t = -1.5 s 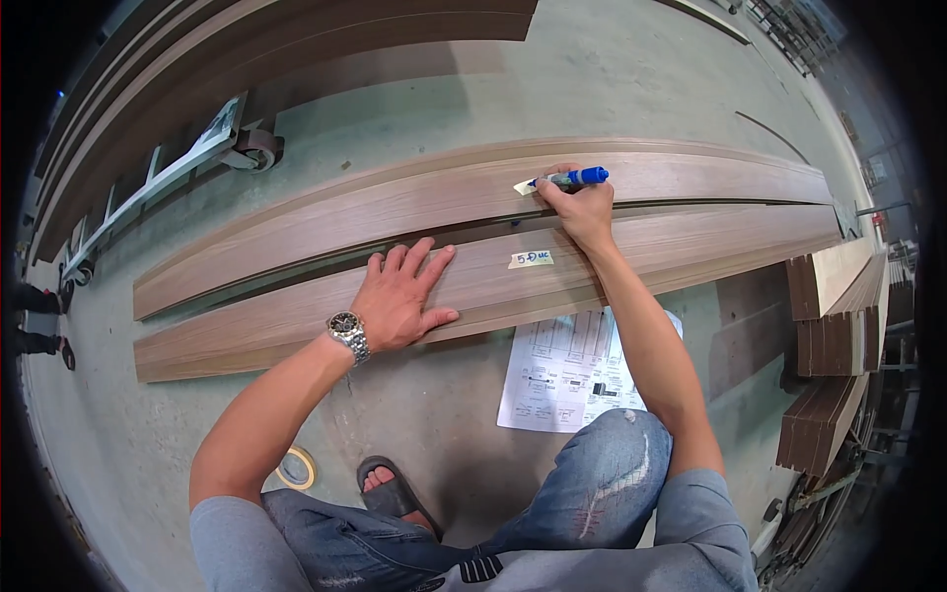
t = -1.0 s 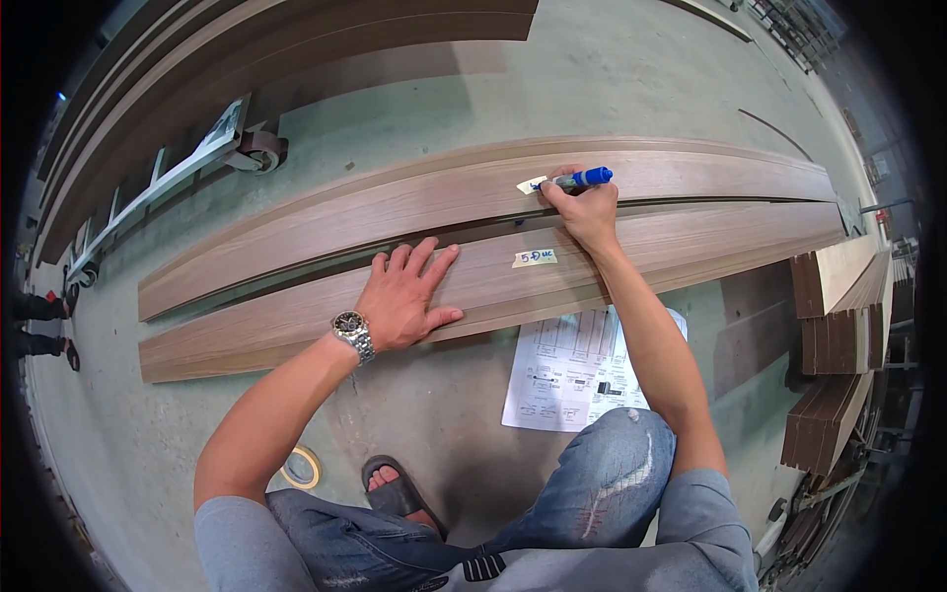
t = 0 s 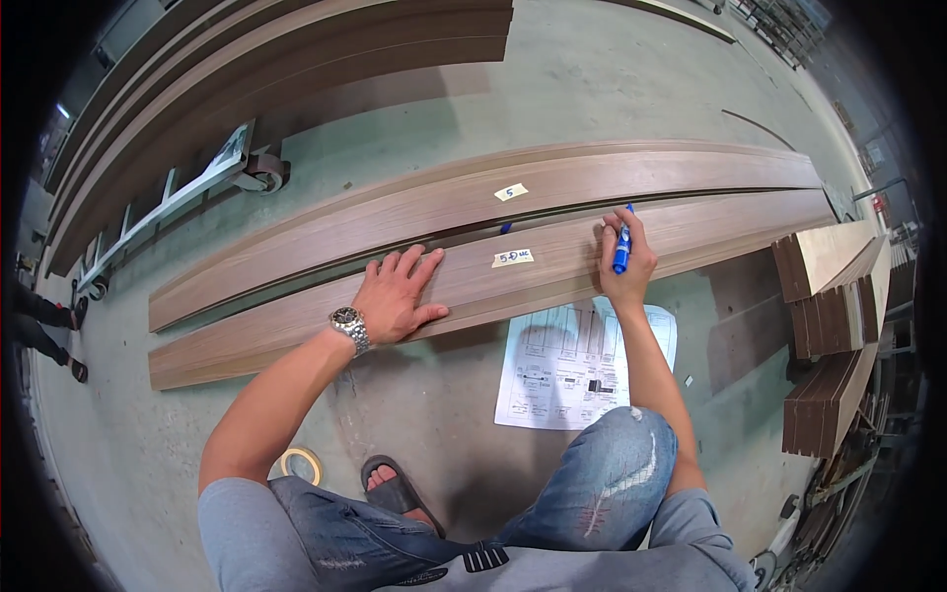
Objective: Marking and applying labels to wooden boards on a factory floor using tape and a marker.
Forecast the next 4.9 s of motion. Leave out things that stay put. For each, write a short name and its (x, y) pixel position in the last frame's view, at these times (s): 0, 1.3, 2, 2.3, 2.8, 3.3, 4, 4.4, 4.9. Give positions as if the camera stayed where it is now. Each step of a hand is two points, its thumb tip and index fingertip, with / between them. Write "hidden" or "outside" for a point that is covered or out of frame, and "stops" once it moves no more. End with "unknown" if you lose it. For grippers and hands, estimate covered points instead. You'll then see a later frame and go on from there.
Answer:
blue marker pen: (623, 244) (622, 253) (622, 254) (625, 253) (592, 386) (545, 382) (489, 425) stops
left hand: (443, 312)/(437, 253) (442, 309)/(433, 253) (441, 310)/(422, 250) (441, 306)/(424, 250) (389, 266)/(376, 272) (387, 264)/(374, 266) (400, 269)/(388, 263) stops
right hand: (612, 229)/(620, 213) (607, 232)/(610, 214) (606, 234)/(610, 214) (607, 232)/(612, 212) (591, 379)/(593, 358) (544, 388)/(538, 366) (502, 413)/(484, 389) (503, 415)/(490, 398) (510, 401)/(492, 382)

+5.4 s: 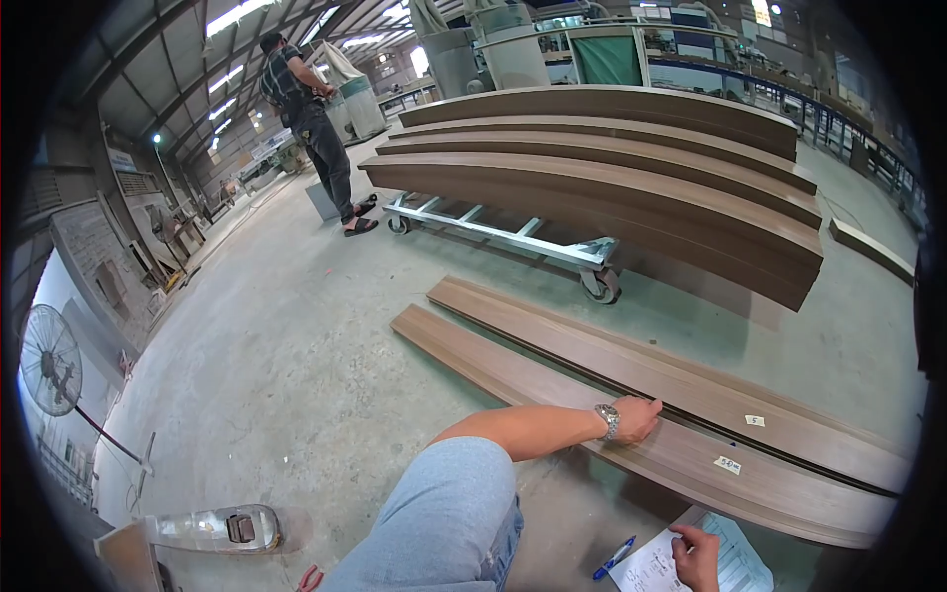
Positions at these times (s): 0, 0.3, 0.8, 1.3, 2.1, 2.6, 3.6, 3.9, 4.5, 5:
right hand: (677, 541)/(675, 529) (755, 481)/(757, 469) (774, 472)/(777, 462) (776, 471)/(779, 460) (777, 470)/(781, 460) (777, 468)/(779, 460) (783, 465)/(784, 460) (784, 465)/(786, 459) (788, 464)/(789, 457) outside/(712, 577)

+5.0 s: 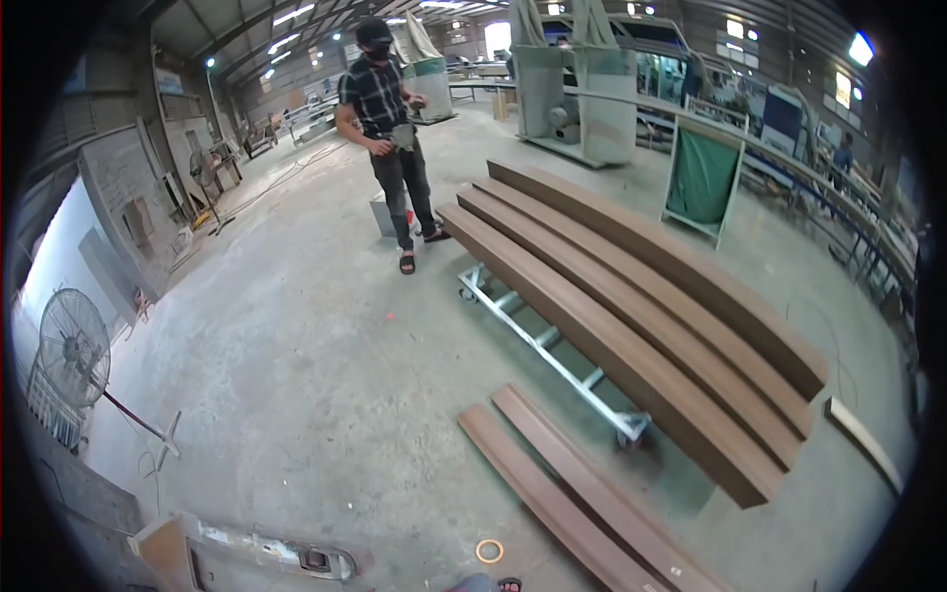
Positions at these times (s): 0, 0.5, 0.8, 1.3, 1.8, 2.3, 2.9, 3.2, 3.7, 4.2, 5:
left hand: outside (324, 473)/(329, 477) (292, 431)/(297, 445) (293, 304)/(296, 313) (308, 232)/(308, 240) (311, 227)/(311, 235) (317, 220)/(317, 228) (316, 216)/(316, 224) (363, 112)/(367, 112) (379, 118)/(380, 120) (395, 128)/(396, 130)
right hand: outside (506, 484)/(508, 487) (440, 394)/(442, 402) (417, 282)/(418, 288) (389, 171)/(405, 164) (376, 136)/(391, 126) (375, 132)/(390, 117) (376, 129)/(389, 116) (383, 130)/(397, 118) (393, 130)/(410, 120) (404, 128)/(419, 118)

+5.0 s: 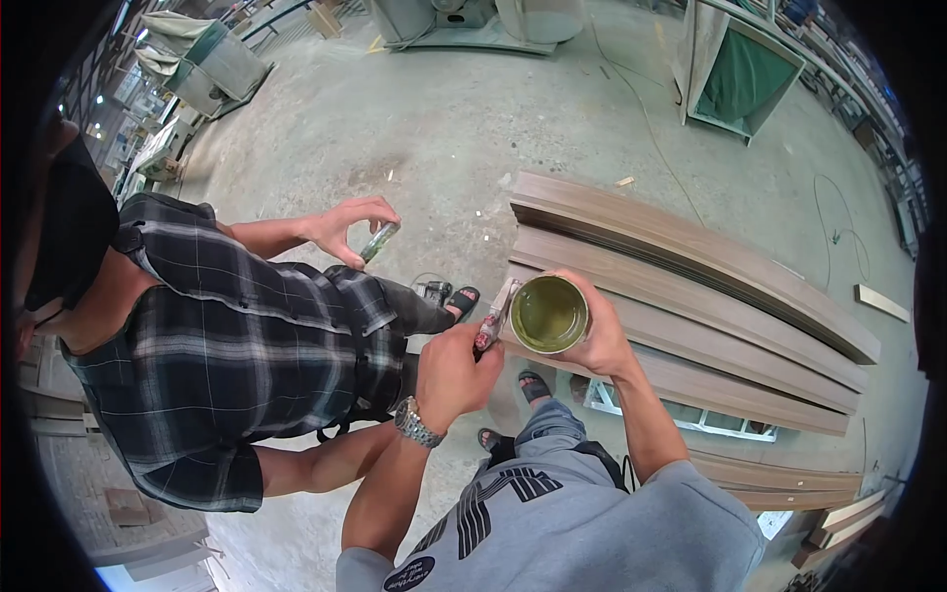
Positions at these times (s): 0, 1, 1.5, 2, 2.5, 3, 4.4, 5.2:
metal paint spray gun with cup: (543, 314) (516, 278) (480, 271) (399, 286) stops
left hand: (498, 349)/(489, 337) (475, 352)/(472, 349) (439, 351)/(435, 347) (382, 449)/(373, 444) (428, 517)/(426, 513) (442, 570)/(446, 567) (394, 356)/(393, 350) (402, 433)/(400, 430)
right hand: (548, 354)/(553, 275) (527, 313)/(515, 269) (393, 210)/(420, 216) (399, 368)/(411, 376) (368, 338)/(380, 347) outside (436, 335)/(438, 289) (537, 343)/(537, 321)

